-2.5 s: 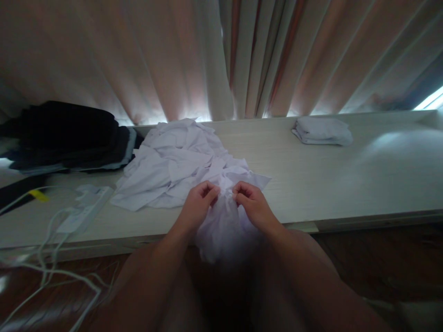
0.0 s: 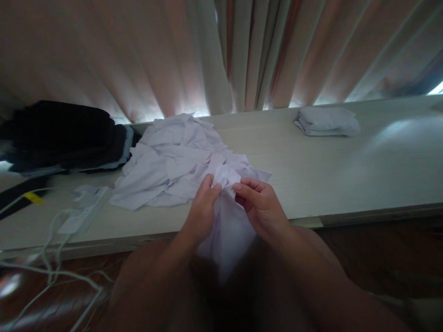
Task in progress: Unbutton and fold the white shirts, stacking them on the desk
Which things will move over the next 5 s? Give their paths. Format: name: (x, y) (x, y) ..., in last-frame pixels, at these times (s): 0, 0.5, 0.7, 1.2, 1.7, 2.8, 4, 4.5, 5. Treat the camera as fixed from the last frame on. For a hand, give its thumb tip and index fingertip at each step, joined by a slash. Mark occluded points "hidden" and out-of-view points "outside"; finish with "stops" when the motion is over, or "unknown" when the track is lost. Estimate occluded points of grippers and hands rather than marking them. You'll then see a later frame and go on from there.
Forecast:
right hand: (233, 185)/(236, 193) (234, 187)/(233, 193) (233, 189)/(233, 197) (233, 191)/(230, 191) (231, 193)/(227, 194) (228, 193)/(227, 192) (228, 199)/(232, 203) (228, 199)/(232, 203) (237, 188)/(241, 191)

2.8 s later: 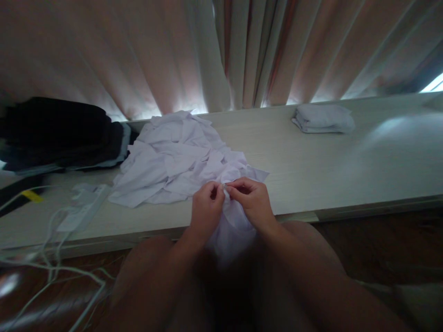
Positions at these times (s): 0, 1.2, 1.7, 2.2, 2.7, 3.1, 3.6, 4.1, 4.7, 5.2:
white button-up shirt: (232, 210) (229, 211) (225, 210) (227, 208) (230, 209) (227, 207) (232, 206) (224, 206) stops
left hand: (222, 187)/(224, 196) (224, 186)/(221, 195) (219, 188)/(216, 196) (223, 195)/(221, 205) (224, 194)/(221, 200) (219, 181)/(216, 190) (203, 174)/(202, 172) (198, 182)/(196, 189) (219, 192)/(215, 201) (219, 194)/(214, 204)
right hand: (227, 188)/(226, 187) (227, 194)/(231, 198) (227, 195)/(231, 198) (236, 184)/(240, 187) (245, 164)/(246, 168) (243, 205)/(253, 205) (261, 180)/(253, 180) (243, 189)/(247, 189) (222, 195)/(226, 198) (225, 198)/(229, 202)

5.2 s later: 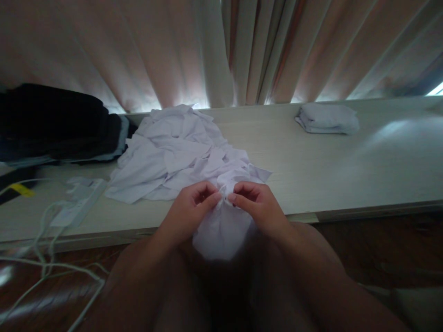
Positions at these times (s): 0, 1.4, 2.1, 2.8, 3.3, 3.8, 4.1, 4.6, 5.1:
left hand: (221, 194)/(216, 204) (221, 190)/(222, 197) (221, 192)/(219, 202) (218, 189)/(219, 201) (222, 187)/(225, 192) (226, 188)/(228, 189) (224, 190)/(228, 193) (225, 197)/(226, 199) (225, 199)/(226, 202)
right hand: (228, 198)/(232, 202) (226, 192)/(222, 190) (224, 197)/(221, 195) (222, 194)/(216, 191) (225, 191)/(228, 190) (228, 192)/(230, 190) (228, 193)/(229, 192) (228, 195)/(228, 194) (228, 193)/(228, 190)

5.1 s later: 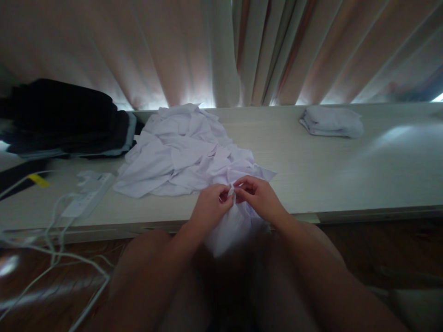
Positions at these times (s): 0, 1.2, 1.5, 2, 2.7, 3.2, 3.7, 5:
white button-up shirt: (235, 207) (237, 207) (236, 207) (238, 207) (236, 206) (235, 205) (241, 207) (240, 237)
left hand: (232, 196)/(232, 199) (235, 193)/(234, 199) (235, 191)/(234, 200) (234, 189)/(231, 198) (236, 192)/(234, 194) (235, 193)/(228, 199) (241, 204)/(233, 207) (217, 220)/(222, 209)
right hand: (235, 190)/(234, 188) (238, 188)/(239, 190) (239, 190)/(239, 192) (235, 188)/(239, 191) (240, 186)/(240, 197) (237, 205)/(246, 212) (250, 210)/(259, 217) (270, 190)/(271, 185)

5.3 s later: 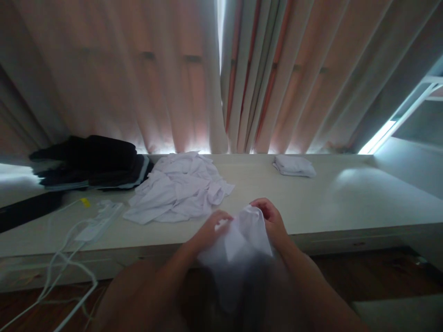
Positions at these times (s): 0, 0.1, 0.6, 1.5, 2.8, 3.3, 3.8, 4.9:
white button-up shirt: (239, 251) (247, 252) (241, 260) (202, 272) (215, 266) (227, 211) (221, 213) (217, 211)
left hand: (229, 227)/(233, 220) (240, 241)/(243, 225) (217, 241)/(214, 238) (196, 248)/(194, 246) (184, 259)/(189, 241) (179, 167)/(176, 170) (199, 175)/(195, 170) (232, 222)/(231, 231)
right hand: (250, 213)/(252, 208) (255, 212)/(258, 203) (272, 229)/(271, 231) (240, 260)/(248, 259) (265, 245)/(257, 243) (285, 165)/(282, 162) (246, 178)/(252, 173) (306, 212)/(301, 211)

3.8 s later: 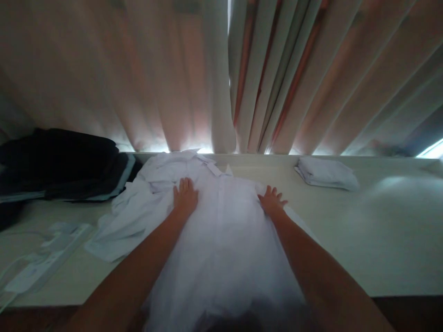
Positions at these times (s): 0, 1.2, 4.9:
white button-up shirt: (223, 244) (216, 261) hidden
left hand: (195, 188)/(190, 179) (239, 306)/(237, 316) (211, 258)/(226, 240)
right hand: (260, 192)/(269, 185) (399, 309)/(373, 287) unknown

